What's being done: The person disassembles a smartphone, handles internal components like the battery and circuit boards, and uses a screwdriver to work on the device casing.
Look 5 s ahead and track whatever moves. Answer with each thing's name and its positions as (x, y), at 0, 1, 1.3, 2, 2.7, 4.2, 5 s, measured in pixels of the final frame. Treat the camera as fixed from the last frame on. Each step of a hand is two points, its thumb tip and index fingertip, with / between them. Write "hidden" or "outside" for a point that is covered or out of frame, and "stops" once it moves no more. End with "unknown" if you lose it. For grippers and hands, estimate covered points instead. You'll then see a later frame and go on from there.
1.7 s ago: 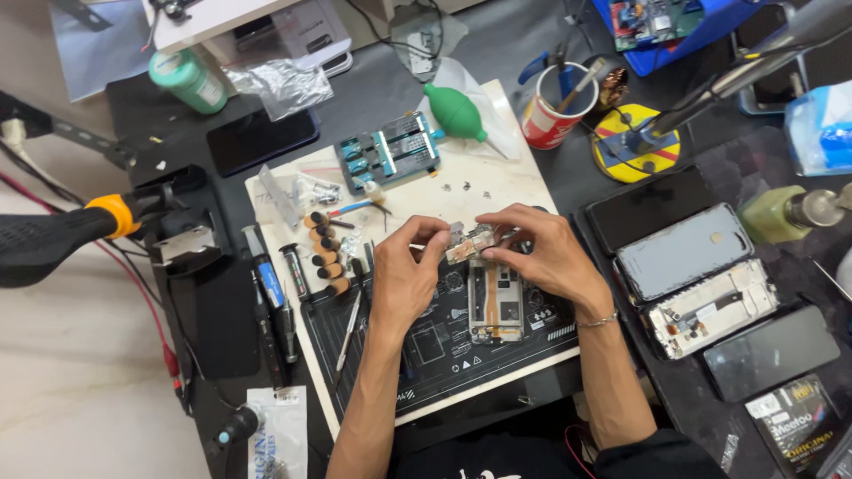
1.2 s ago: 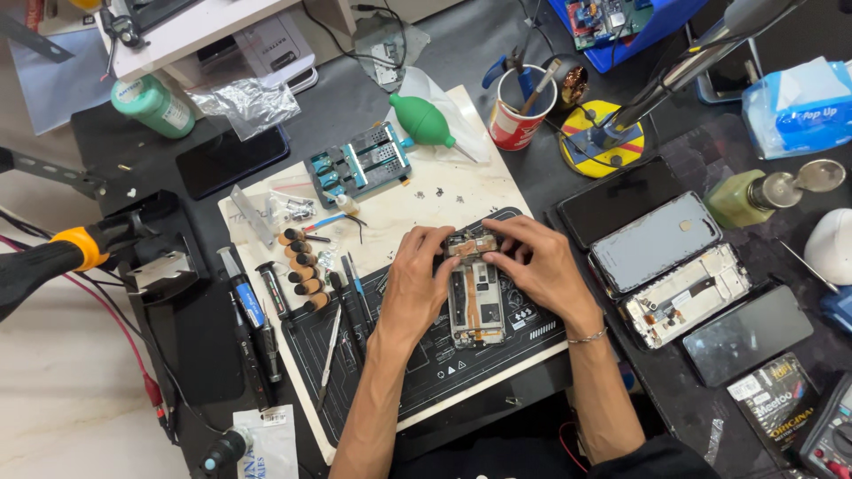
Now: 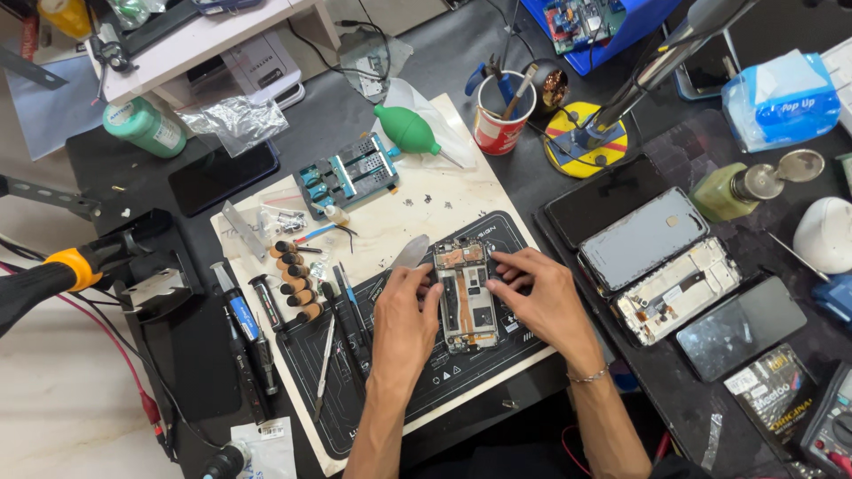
small circuit board with copper shielding: (459, 255) (494, 240) (586, 240) (816, 311) (823, 313) (811, 318) hidden
phone chassis with copper strip: (466, 295) (497, 282) (579, 284) (787, 339) (800, 339) (796, 350) (796, 366)
left hand: (438, 287)/(430, 267) (468, 251)/(459, 239) (552, 255)/(554, 239) (769, 312)/(790, 298) (756, 312)/(788, 301) (755, 318)/(778, 306) (673, 348)/(710, 302)
right hand: (489, 284)/(493, 254) (519, 278)/(520, 241) (594, 289)/(606, 253) (769, 358)/(812, 337) (781, 354)/(822, 338) (777, 353)/(810, 338) (789, 293)/(802, 276)

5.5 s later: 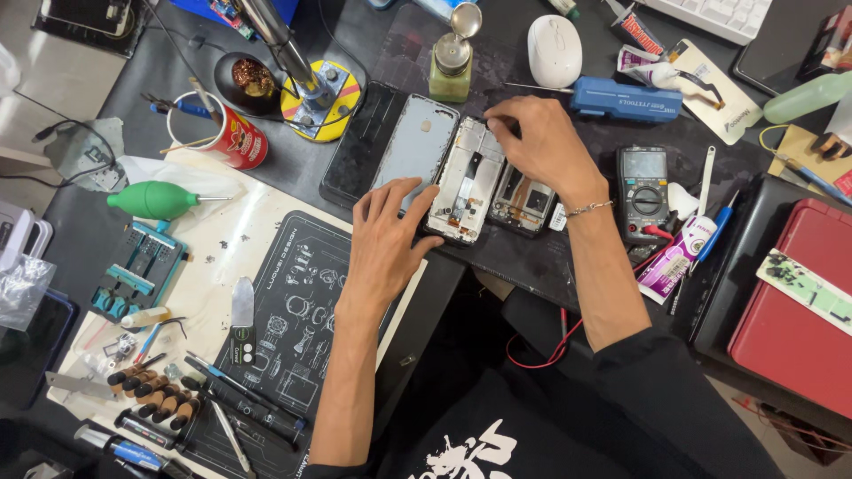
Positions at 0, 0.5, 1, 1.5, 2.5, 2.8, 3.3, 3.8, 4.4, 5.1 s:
white phone midframe: (467, 180) (469, 176) (464, 173) (465, 173) (474, 166) (470, 162) (467, 162) (466, 161) (471, 164) (458, 170)
left hand: (438, 244)/(435, 188) (437, 235)/(430, 190) (433, 232)/(420, 188) (432, 237)/(422, 186) (477, 234)/(460, 191) (480, 224)/(453, 186) (470, 233)/(451, 191) (471, 230)/(446, 193) (470, 229)/(451, 193) (390, 205)/(377, 178)
right hand: (494, 123)/(490, 114) (502, 125)/(491, 116) (489, 126)/(481, 112) (502, 115)/(492, 99) (552, 125)/(547, 104) (513, 121)/(505, 110) (493, 113)/(491, 111) (494, 115)/(487, 106) (526, 120)/(522, 102) (480, 139)/(480, 111)

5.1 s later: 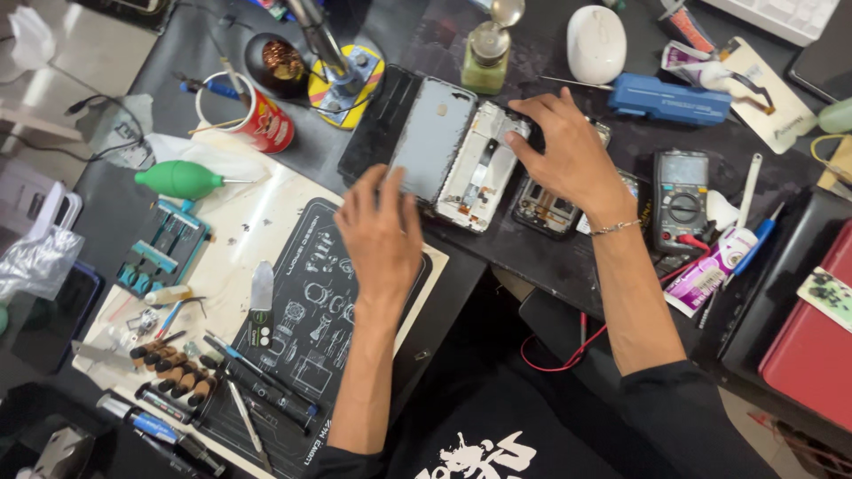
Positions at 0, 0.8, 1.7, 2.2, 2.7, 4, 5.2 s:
black phone screen: (381, 126) (377, 129) (340, 217) (332, 232) (332, 234) (331, 232) (313, 238)
left hand: (411, 198)/(399, 170) (352, 156)/(336, 152) (305, 250)/(302, 248) (327, 261)/(305, 258) (375, 279)/(311, 255) (370, 279)/(310, 265) (342, 279)/(297, 257)
right hand: (508, 135)/(510, 106) (495, 175)/(502, 111) (487, 187)/(485, 117) (486, 180)/(484, 116) (486, 177)/(485, 119) (485, 176)/(485, 119) (486, 164)/(484, 119)

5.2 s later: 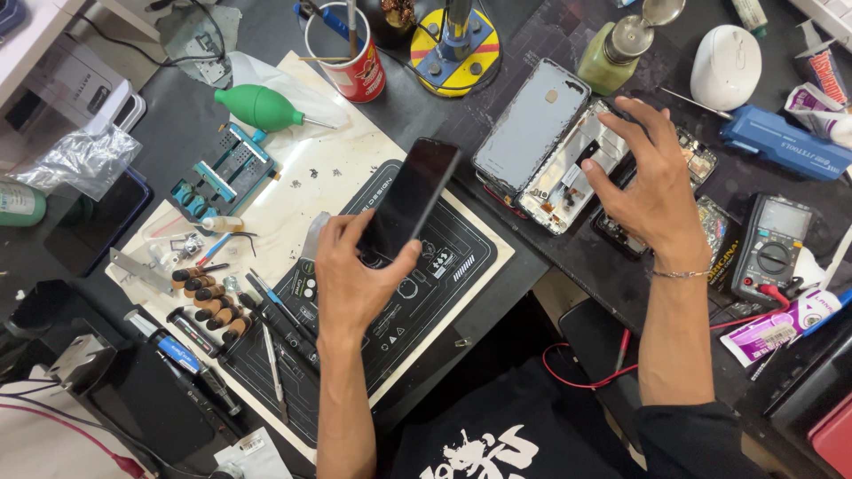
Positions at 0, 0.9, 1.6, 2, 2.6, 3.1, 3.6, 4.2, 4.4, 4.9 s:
grey phone back cover: (531, 125) (533, 123) (520, 123) (525, 132) (529, 128) (512, 112) (486, 90) (514, 100) (511, 96) (531, 125)
left hand: (412, 247)/(369, 214) (498, 152)/(475, 125) (479, 131)/(471, 130) (484, 141)/(475, 138) (497, 134)/(481, 123) (482, 118)/(467, 116) (452, 95)/(444, 91) (472, 108)/(465, 105) (471, 106)/(460, 107) (499, 135)/(481, 131)
right hand: (587, 166)/(601, 119) (558, 197)/(598, 116) (563, 212)/(602, 125) (563, 215)/(599, 125) (562, 215)/(598, 126) (563, 215)/(599, 124) (561, 214)/(602, 123) (532, 234)/(552, 138) (528, 232)/(547, 154) (531, 230)/(555, 153)

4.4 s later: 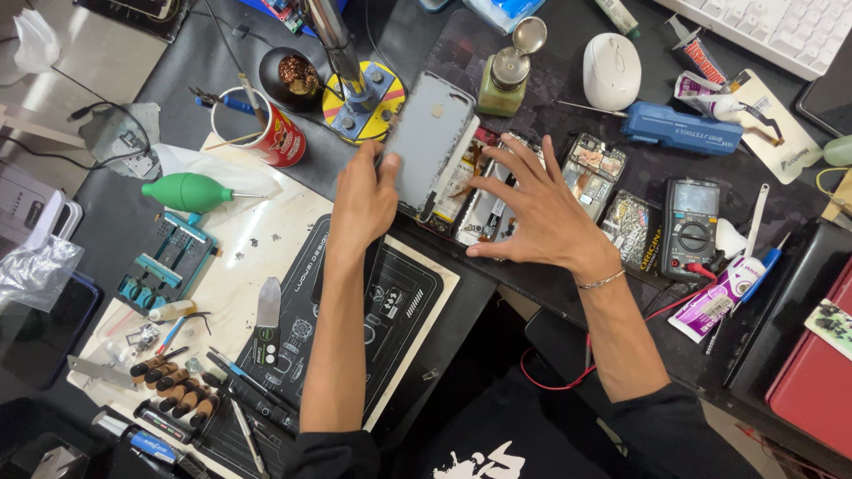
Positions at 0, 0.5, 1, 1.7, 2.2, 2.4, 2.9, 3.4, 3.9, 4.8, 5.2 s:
white phone midframe: (495, 200) (494, 204) (495, 210) (493, 213) (497, 212) (493, 213) (497, 213) (492, 214) (497, 214) (502, 223) (502, 223)
grey phone back cover: (427, 138) (450, 160) (452, 160) (432, 151) (439, 153) (440, 163) stops
left hand: (393, 154)/(386, 155) (424, 175)/(409, 173) (436, 170)/(414, 167) (415, 176)/(391, 149) (415, 174)/(399, 145) (415, 185)/(400, 160) (390, 225)/(376, 165) (382, 250)/(364, 187) (394, 251)/(367, 185) (417, 243)/(409, 187) (410, 232)/(406, 183)
right hand: (469, 258)/(470, 183) (472, 255)/(477, 181) (475, 261)/(476, 180) (474, 261)/(473, 177) (455, 240)/(471, 183) (461, 235)/(473, 189) (462, 235)/(470, 193) (463, 234)/(470, 194) (469, 228)/(475, 194) (469, 199)/(473, 133) (470, 194)/(472, 127)

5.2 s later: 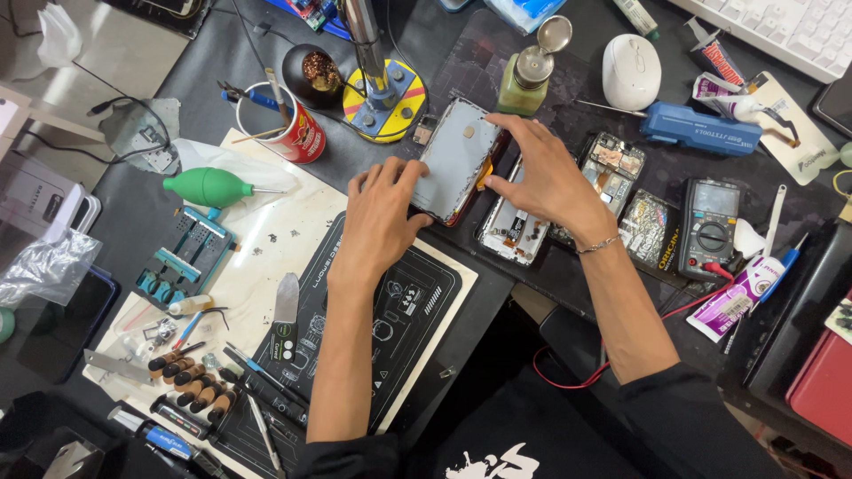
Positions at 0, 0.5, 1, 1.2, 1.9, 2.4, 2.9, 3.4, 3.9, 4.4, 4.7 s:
small circuit board with copper shielding: (616, 157) (616, 157) (616, 157) (616, 157) hidden hidden hidden (605, 149) (612, 150) (598, 162) (585, 167)
phone chassis with copper strip: (606, 184) (606, 184) (606, 184) (606, 184) (606, 184) (606, 184) (606, 184) (626, 181) (644, 178) (632, 188) (614, 192)
white phone midframe: (520, 213) (520, 213) (520, 213) (520, 213) (519, 197) (512, 190) (503, 180) stops
grey phone back cover: (455, 160) (456, 155) (459, 152) (459, 148) (439, 148) stops
left hand: (426, 224)/(424, 174) (450, 227)/(424, 158) (457, 216)/(427, 147) (450, 209)/(424, 139) (484, 256)/(491, 218) (475, 246)/(470, 217) (480, 248)/(483, 214) (492, 258)/(515, 228) (541, 250)/(547, 217) (530, 248)/(533, 226) (519, 252)/(522, 232)
right hand: (487, 187)/(491, 119) (487, 180)/(487, 112) (485, 179)/(487, 112) (482, 177)/(487, 109) (560, 145)/(543, 126) (571, 143)/(542, 108) (614, 138)/(587, 108) (638, 156)/(621, 131) (645, 156)/(623, 131) (631, 163)/(608, 141) (620, 168)/(593, 145)

